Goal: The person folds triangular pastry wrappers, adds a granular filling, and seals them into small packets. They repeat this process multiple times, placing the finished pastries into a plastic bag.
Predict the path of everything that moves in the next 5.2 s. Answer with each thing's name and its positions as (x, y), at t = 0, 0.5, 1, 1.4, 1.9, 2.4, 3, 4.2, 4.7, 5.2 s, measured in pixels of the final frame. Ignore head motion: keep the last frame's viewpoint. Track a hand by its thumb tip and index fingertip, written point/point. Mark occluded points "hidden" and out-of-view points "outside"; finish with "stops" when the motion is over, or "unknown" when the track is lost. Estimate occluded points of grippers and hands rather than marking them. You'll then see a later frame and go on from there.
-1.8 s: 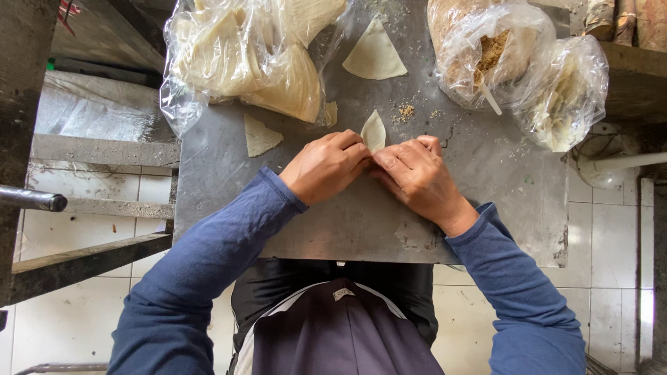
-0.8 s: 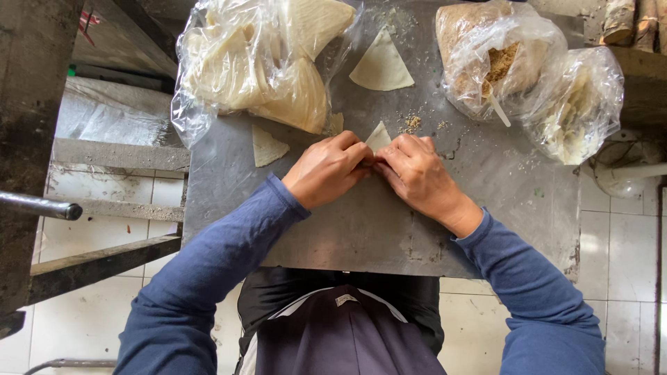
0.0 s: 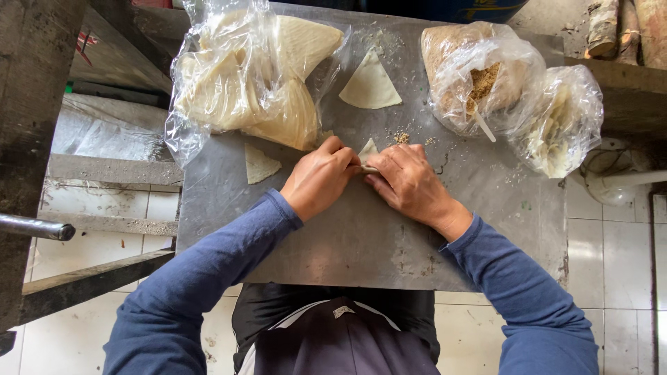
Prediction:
triangular pastry wrapper: (368, 157) (368, 154) (367, 153) (361, 164) (360, 156) (649, 233) (495, 281) hidden hidden hidden
triangular pastry wrapper: (370, 84) (370, 84) (370, 84) (370, 84) (370, 84) (370, 84) (370, 84) (359, 81) (384, 34) (358, 115)
left hand: (356, 169)/(353, 163) (357, 164)/(353, 158) (357, 163)/(352, 156) (344, 169)/(355, 150) (343, 158)/(351, 141) (345, 156)/(354, 143) (348, 156)/(356, 145) (337, 150)/(340, 132) (340, 149)/(341, 130) (336, 144)/(338, 129)
right hand: (369, 178)/(370, 166) (371, 168)/(372, 157) (370, 166)/(373, 156) (363, 185)/(367, 153) (367, 166)/(368, 148) (629, 243)/(634, 242) (507, 273)/(499, 276) (371, 103)/(368, 97) (400, 10)/(403, 9) (382, 121)/(381, 118)

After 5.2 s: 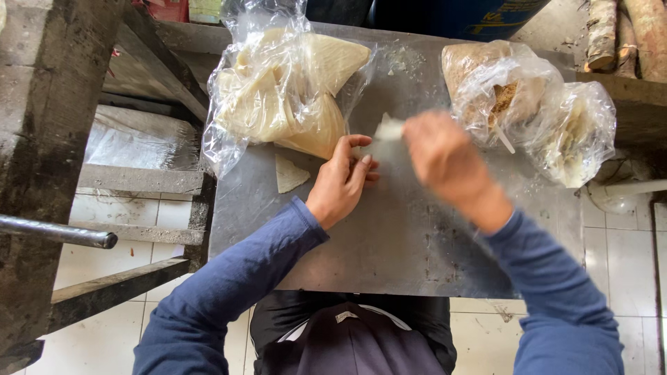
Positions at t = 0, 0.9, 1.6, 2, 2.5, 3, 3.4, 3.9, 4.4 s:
triangular pastry wrapper: (390, 129) (399, 184) (399, 184) (398, 185) (392, 184) (390, 178) stops
small white plastic spoon: (503, 139) (502, 131) (509, 120) (506, 122) (482, 133) (403, 183) (399, 183) (399, 188) (395, 184)
left hand: (367, 157)/(368, 142) (373, 182)/(377, 155) (374, 186)/(377, 157) (376, 189)/(374, 157) (367, 188)/(366, 159) (364, 186)/(365, 158) (364, 185)/(364, 158) (364, 185)/(364, 159) (362, 187)/(368, 162)
right hand: (414, 136)/(411, 133) (503, 136)/(513, 130) (512, 119)/(515, 117) (510, 120)/(508, 119) (490, 142)/(488, 140) (416, 186)/(411, 178) (421, 188)/(414, 179) (422, 189)/(413, 184) (409, 188)/(403, 179)

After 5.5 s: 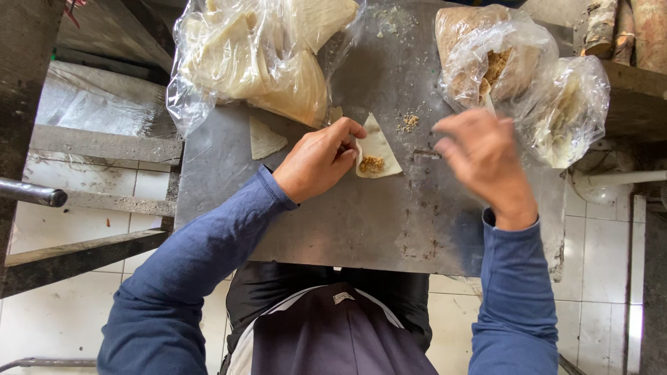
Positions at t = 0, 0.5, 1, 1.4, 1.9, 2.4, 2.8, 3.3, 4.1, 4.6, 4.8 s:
left hand: (354, 152)/(359, 133) (358, 169)/(360, 160) (358, 171)/(360, 161) (363, 178)/(363, 164) (361, 176)/(357, 164) (362, 171)/(362, 162) (364, 165)/(365, 156) (368, 171)/(363, 162) (367, 155)/(362, 148) (362, 150)/(362, 145) (363, 145)/(361, 141)
right hand: (442, 146)/(441, 130) (401, 164)/(395, 157) (382, 167)/(375, 157) (378, 180)/(375, 162) (379, 170)/(375, 160) (383, 169)/(377, 161) (384, 164)/(382, 152) (379, 169)/(378, 161) (379, 166)/(382, 154) (384, 158)/(385, 150) (382, 153)/(383, 144)

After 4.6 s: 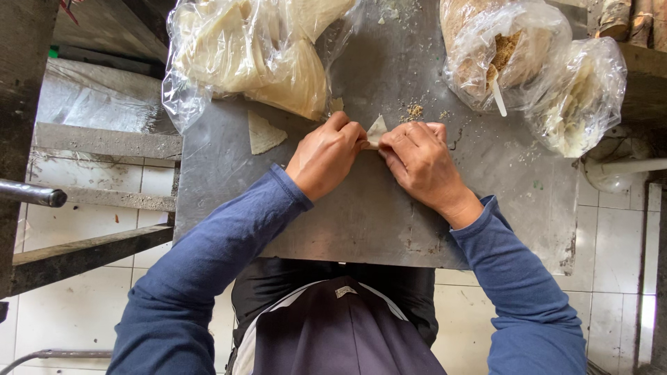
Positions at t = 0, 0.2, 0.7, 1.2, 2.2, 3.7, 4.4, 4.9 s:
triangular pastry wrapper: (374, 136) (374, 135) (374, 143) (373, 124) (414, 119) hidden hidden hidden
clear plastic bag of pastry wrappers: (222, 46) (222, 46) (222, 46) (222, 46) (222, 46) (224, 47) (219, 25) (228, 21)
left hand: (360, 144)/(360, 138) (360, 138)/(359, 134) (356, 152)/(356, 146) (345, 136)/(358, 113) (347, 139)/(364, 119) (186, 18)/(186, 9) (230, 64)/(191, 37) (247, 79)/(207, 46)
right hand: (383, 151)/(383, 143) (381, 146)/(381, 136) (382, 159)/(381, 148) (367, 149)/(377, 97) (430, 124)/(427, 110) (642, 247)/(646, 241) (330, 172)/(324, 161) (340, 163)/(338, 154)

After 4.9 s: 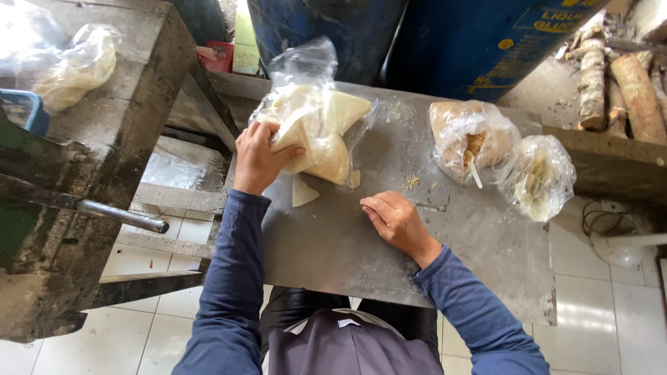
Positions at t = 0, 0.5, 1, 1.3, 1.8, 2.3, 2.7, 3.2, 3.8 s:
clear plastic bag of pastry wrappers: (294, 112) (315, 107) (385, 143) (390, 118) (330, 127) (325, 126) (338, 119) (352, 130) (365, 134)
left hand: (303, 149)/(279, 128) (326, 158)/(324, 152) (351, 185)/(348, 174) (332, 152)/(311, 141) (293, 130)/(278, 109) (294, 133)/(277, 115) (290, 132)/(274, 116) (313, 148)/(302, 132) (332, 165)/(325, 159)
right hand: (366, 209)/(365, 202) (367, 206)/(368, 191) (369, 177)/(367, 161) (359, 144)/(368, 132) (386, 144)/(385, 138) (384, 141)/(381, 135) (467, 127)/(458, 131) (376, 162)/(366, 145) (407, 153)/(402, 137)

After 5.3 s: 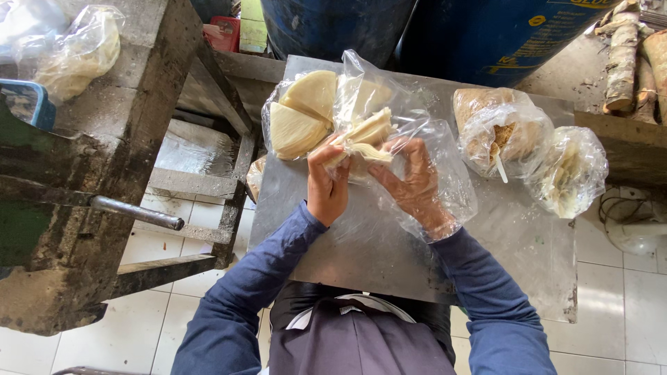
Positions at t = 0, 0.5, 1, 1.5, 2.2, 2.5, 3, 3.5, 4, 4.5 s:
clear plastic bag of pastry wrappers: (380, 141) (355, 131) (332, 123) (316, 111) (381, 170) (329, 114) (311, 101) (326, 109) (325, 109) (322, 115)
small stack of triangular pastry wrappers: (369, 153) (355, 164) (439, 185) (364, 240) (374, 231) (374, 231) (374, 231) (374, 231) (364, 233) (408, 179)
left hand: (345, 161)/(336, 149) (323, 151)/(314, 132) (294, 132)/(271, 120) (277, 126)/(268, 116) (366, 173)/(367, 153) (332, 139)/(315, 121) (308, 121)/(306, 115) (305, 118)/(303, 116) (353, 156)/(357, 150) (381, 189)/(392, 186)
right hand: (370, 167)/(387, 149) (357, 176)/(360, 163) (454, 182)/(458, 167) (375, 232)/(370, 220) (440, 106)/(365, 114) (343, 152)/(330, 111) (331, 115)/(349, 85) (374, 195)/(382, 182) (368, 235)/(370, 219) (398, 188)/(418, 165)

